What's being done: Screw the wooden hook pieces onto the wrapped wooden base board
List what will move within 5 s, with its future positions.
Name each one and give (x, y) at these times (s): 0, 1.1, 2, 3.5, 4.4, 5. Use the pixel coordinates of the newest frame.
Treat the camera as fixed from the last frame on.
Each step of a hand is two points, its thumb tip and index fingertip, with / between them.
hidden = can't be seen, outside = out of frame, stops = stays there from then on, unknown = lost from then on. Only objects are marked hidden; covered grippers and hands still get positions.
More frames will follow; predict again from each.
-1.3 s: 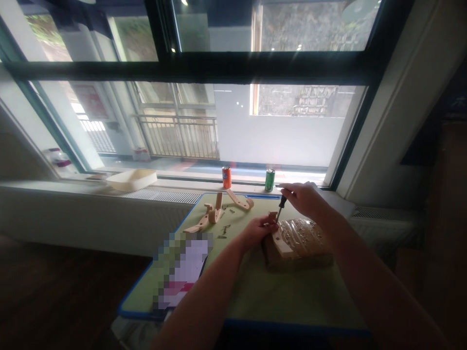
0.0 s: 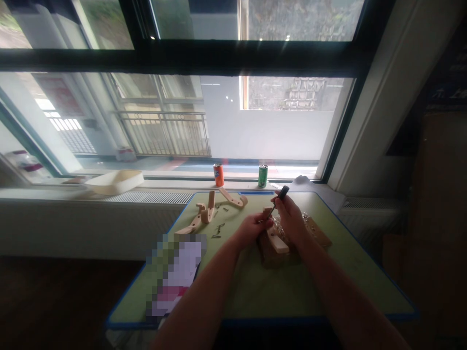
black-handled screwdriver: (279, 199) (279, 199) (277, 201) (284, 200) (278, 204) (272, 216)
right hand: (280, 201)/(277, 193) (279, 201)/(275, 202) (274, 204)/(271, 206) (283, 200)/(278, 203) (277, 204)/(275, 208) (267, 221)/(269, 226)

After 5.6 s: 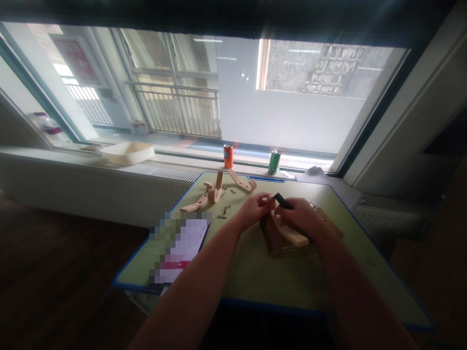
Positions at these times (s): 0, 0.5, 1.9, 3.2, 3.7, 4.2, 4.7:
black-handled screwdriver: (283, 202) (284, 202) (298, 188) (287, 190) (283, 189) stops
curved wooden hook piece: (288, 231) (291, 232) (280, 227) stops
left hand: (276, 204)/(274, 199) (276, 202)/(276, 202) (269, 201)/(270, 189) (272, 201)/(277, 203) stops
right hand: (278, 209)/(279, 215) (277, 210)/(276, 211) (294, 188)/(290, 184) (290, 183)/(281, 175) stops

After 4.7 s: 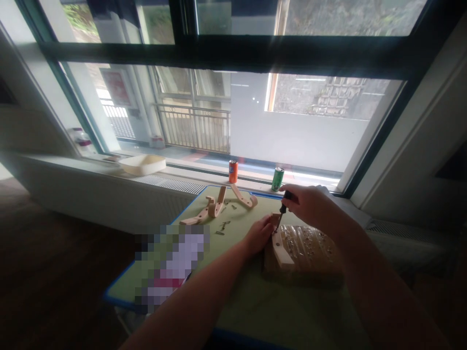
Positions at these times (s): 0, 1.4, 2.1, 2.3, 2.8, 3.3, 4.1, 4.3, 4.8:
left hand: (273, 224)/(278, 225) (274, 223)/(278, 226) (280, 220)/(274, 212) (283, 223)/(275, 213) (280, 219)/(278, 218) (283, 221)/(277, 215) (282, 222)/(279, 220) stops
right hand: (286, 201)/(281, 193) (273, 214)/(283, 218) (285, 196)/(279, 188) (281, 198)/(283, 195) (278, 199)/(280, 194) (277, 199)/(289, 200) (282, 201)/(279, 197) (281, 197)/(285, 201) (279, 199)/(289, 202)

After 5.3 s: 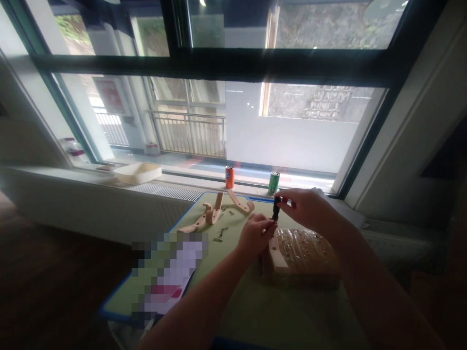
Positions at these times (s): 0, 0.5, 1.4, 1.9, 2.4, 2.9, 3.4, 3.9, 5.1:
right hand: (283, 205)/(276, 200) (278, 203)/(283, 203) (280, 205)/(276, 203) (276, 208)/(283, 210) (276, 211)/(277, 208) (279, 210)/(271, 202) (278, 203)/(289, 209) (280, 205)/(287, 209) (281, 210)/(283, 214)

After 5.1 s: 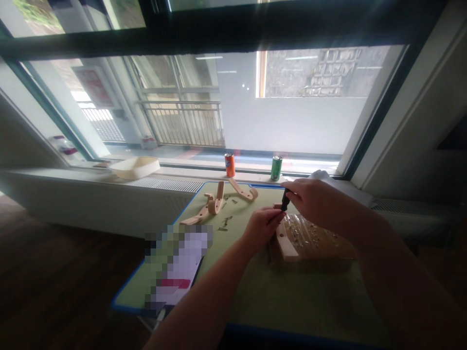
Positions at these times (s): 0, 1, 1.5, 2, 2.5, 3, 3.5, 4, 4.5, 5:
black-handled screwdriver: (285, 202) (280, 207) (284, 205) (281, 202) (279, 202) (280, 207) (280, 202) (278, 205) (283, 204) (304, 190)
curved wooden hook piece: (285, 244) (286, 242) (284, 241) (284, 240) (283, 239) (283, 242) (283, 240) (283, 240) (283, 242) (280, 235)
left hand: (285, 215)/(288, 218) (285, 217)/(283, 224) (286, 218)/(287, 218) (285, 218)/(284, 220) (284, 216)/(284, 222) (285, 216)/(286, 224) (284, 215)/(284, 222) (286, 218)/(281, 218) (286, 215)/(288, 222) (265, 209)/(268, 208)
right hand: (287, 193)/(289, 197) (278, 192)/(289, 198) (281, 194)/(290, 196) (280, 192)/(286, 195) (277, 195)/(278, 191) (276, 197)/(271, 192) (277, 194)/(280, 192) (274, 195)/(279, 194) (283, 193)/(280, 198) (314, 171)/(313, 182)

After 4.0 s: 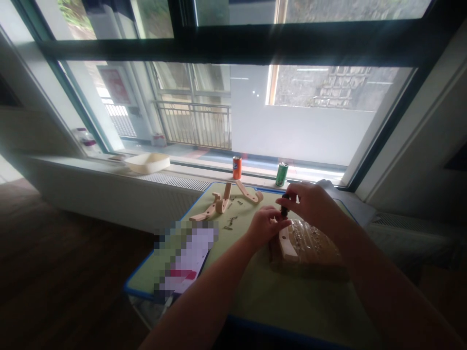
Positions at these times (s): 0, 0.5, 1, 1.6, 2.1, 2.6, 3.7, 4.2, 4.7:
black-handled screwdriver: (285, 209) (290, 209) (310, 197) (339, 227) (350, 227) (328, 218) stops
curved wooden hook piece: (286, 244) (286, 245) (284, 239) (280, 234) (273, 232) (279, 230) stops
plastic-wrapped wooden base board: (309, 248) (309, 248) (309, 248) (308, 245) (301, 243) (306, 242) stops
left hand: (291, 222)/(286, 222) (291, 219)/(293, 227) (270, 212)/(273, 212) (283, 215)/(282, 213) (269, 215)/(274, 210) (271, 215)/(276, 214) (280, 212)/(282, 214) (264, 211)/(267, 209) unknown
right hand: (282, 199)/(286, 199) (290, 198)/(287, 203) (321, 180)/(320, 190) (338, 214)/(338, 227) (358, 214)/(347, 216) (338, 212)/(333, 208) (340, 211)/(334, 207) (332, 213)/(331, 214) (331, 213)/(339, 215)

